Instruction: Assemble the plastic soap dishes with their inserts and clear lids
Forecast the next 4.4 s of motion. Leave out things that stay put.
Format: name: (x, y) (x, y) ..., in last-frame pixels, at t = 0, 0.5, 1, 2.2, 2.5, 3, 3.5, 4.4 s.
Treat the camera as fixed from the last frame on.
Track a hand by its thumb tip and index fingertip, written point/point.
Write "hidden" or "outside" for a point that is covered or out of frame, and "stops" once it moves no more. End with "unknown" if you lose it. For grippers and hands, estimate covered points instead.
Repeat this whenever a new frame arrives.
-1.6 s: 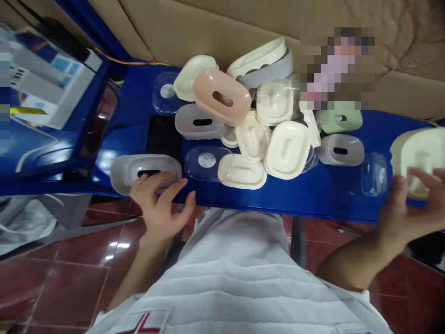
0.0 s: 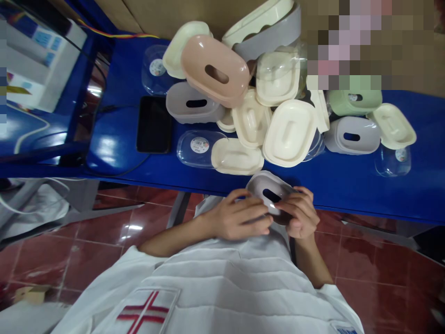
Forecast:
grey slotted soap dish: (271, 196) (284, 189) (284, 189) (270, 197) (255, 194) (260, 192) (255, 206) (280, 185)
cream soap dish insert: (237, 157) (237, 157) (239, 156) (235, 154) (235, 154) (235, 154) (235, 154) (245, 178)
left hand: (269, 228)/(267, 222) (208, 165)/(217, 158) (229, 172)/(234, 162) (238, 199)/(243, 187) (244, 211)/(249, 205) (250, 212)/(253, 202) (241, 186)/(245, 190) (245, 203)/(259, 203)
right hand: (294, 222)/(274, 207) (313, 203)/(293, 197) (313, 199)/(294, 197) (296, 209)/(281, 208) (276, 208)/(263, 207) (292, 187)/(287, 178) (259, 216)/(251, 220) (274, 203)/(280, 188)

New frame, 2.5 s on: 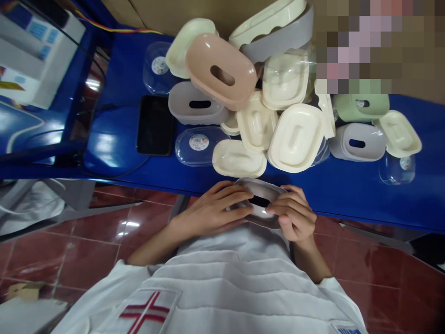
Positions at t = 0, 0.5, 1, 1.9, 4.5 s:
grey slotted soap dish: (260, 201) (265, 200) (260, 216) (285, 193) (256, 190)
cream soap dish insert: (239, 159) (239, 159) (239, 159) (247, 182) hidden
clear plastic lid: (199, 146) (199, 146) (199, 146) (199, 146) (212, 152)
left hand: (247, 217)/(252, 211) (253, 218)/(257, 208) (246, 193)/(249, 196) (247, 208)/(262, 208) (209, 173)/(207, 159)
right hand: (280, 216)/(267, 214) (297, 195)/(293, 186) (261, 221)/(255, 227) (277, 209)/(284, 195) (227, 252)/(225, 235)

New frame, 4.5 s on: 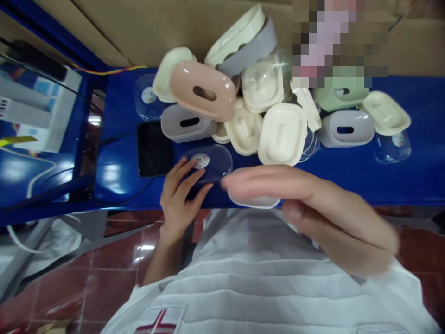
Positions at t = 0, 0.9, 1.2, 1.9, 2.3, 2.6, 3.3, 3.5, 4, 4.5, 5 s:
grey slotted soap dish: (253, 193) (251, 188) (250, 188) (246, 189) (250, 187) (253, 187) (259, 189) (266, 194) (422, 191) (439, 138) outside
clear plastic lid: (207, 164) (253, 182) (250, 182) (246, 185) (248, 182) (253, 182) (259, 184) (268, 189) (428, 185) (444, 132) outside
left hand: (208, 184)/(204, 171) (246, 206)/(244, 196) (249, 205)/(241, 195) (232, 201)/(239, 202) (234, 200)/(244, 200) (236, 199)/(246, 200) (240, 202)/(252, 206) (246, 208)/(260, 212) (256, 181)/(276, 183) (265, 167)/(269, 161) (261, 163)/(263, 154)
right hand: (236, 257)/(228, 240) (264, 208)/(255, 195) (260, 205)/(252, 194) (263, 205)/(248, 200) (267, 203)/(251, 200) (268, 203)/(257, 199) (271, 205)/(259, 203) (276, 207)/(266, 205) (390, 201)/(441, 201) (427, 145)/outside (270, 176)/(274, 159)

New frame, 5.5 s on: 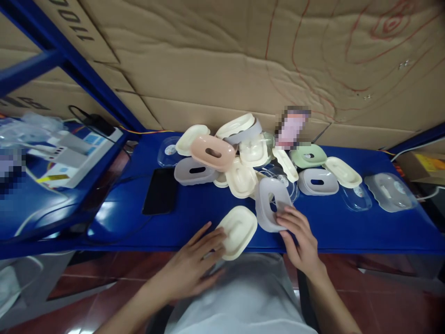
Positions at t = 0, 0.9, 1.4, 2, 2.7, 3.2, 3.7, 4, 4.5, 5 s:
cream soap dish insert: (236, 232) (228, 218) (240, 217) (242, 218) (243, 221) (245, 224) hidden hidden hidden hidden
grey slotted soap dish: (273, 203) (252, 227) (241, 220) (243, 220) (244, 223) (244, 227) (245, 227) (245, 224) (247, 229) (375, 151)
clear plastic lid: (289, 190) (289, 190) (289, 190) (289, 190) (285, 197) (261, 224) (246, 223) (245, 220) (247, 225) (376, 146)
left hand: (224, 267)/(228, 253) (221, 235)/(230, 224) (226, 236)/(232, 216) (227, 235)/(238, 225) (228, 237)/(233, 227) (229, 239)/(230, 219) (230, 239)/(229, 219) (230, 237)/(229, 217) (230, 241)/(231, 217) (227, 237)/(234, 220)
right hand: (282, 231)/(274, 221) (270, 251)/(259, 237) (266, 240)/(247, 231) (256, 241)/(247, 231) (281, 212)/(288, 203) (267, 240)/(275, 233) (256, 244)/(252, 229) (256, 242)/(251, 225) (253, 243)/(248, 222) (368, 161)/(393, 145)

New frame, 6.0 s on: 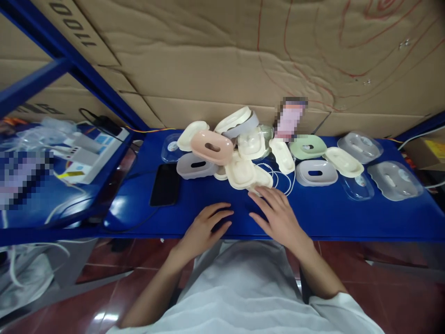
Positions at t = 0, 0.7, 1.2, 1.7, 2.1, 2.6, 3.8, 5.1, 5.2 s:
cream soap dish insert: (241, 172) (247, 190) (251, 212) (247, 218) (237, 215) (239, 213) (233, 213) stops
grey slotted soap dish: (196, 166) (195, 166) (225, 200) (238, 208) (237, 215) (238, 214) (233, 213) stops
left hand: (228, 221)/(234, 213) (199, 185)/(195, 168) (217, 216)/(223, 208) (227, 222)/(236, 217) (232, 228)/(235, 224) (232, 227)/(236, 225) (230, 230)/(231, 228) (230, 227)/(232, 223) (230, 227)/(232, 223)
right hand: (250, 214)/(245, 194) (248, 212)/(243, 205) (257, 231)/(248, 226) (251, 229)/(270, 201) (248, 235)/(246, 216) (249, 235)/(243, 222) (245, 238)/(236, 228) (251, 139)/(260, 118) (256, 140)/(266, 118)

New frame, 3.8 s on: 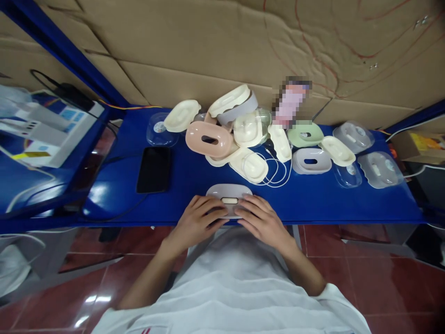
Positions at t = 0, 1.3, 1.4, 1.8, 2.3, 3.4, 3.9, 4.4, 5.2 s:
grey slotted soap dish: (229, 200) (227, 199) (228, 199) (229, 197) (233, 199) (254, 202) (419, 214) (399, 194) (400, 196)
clear plastic lid: (252, 126) (251, 125) (256, 122) (291, 143) (235, 193) (256, 197) (422, 210) (402, 190) (402, 193)
grey slotted soap dish: (311, 161) (311, 161) (311, 161) (311, 161) (311, 161) (311, 161) (311, 161) (311, 161) (308, 173)
left hand: (226, 217)/(227, 215) (226, 214)/(228, 210) (226, 213)/(228, 210) (223, 211)/(227, 207) (223, 212)/(216, 190) (219, 211)/(222, 195) (220, 209)/(227, 200) (221, 209)/(228, 200) (224, 209)/(229, 201)
right hand: (241, 224)/(233, 214) (249, 123)/(260, 100) (255, 124)/(267, 100) (284, 156)/(301, 138) (249, 214)/(257, 194) (264, 217)/(269, 199) (392, 210)/(438, 208) (373, 194)/(422, 194) (299, 186)/(303, 178)

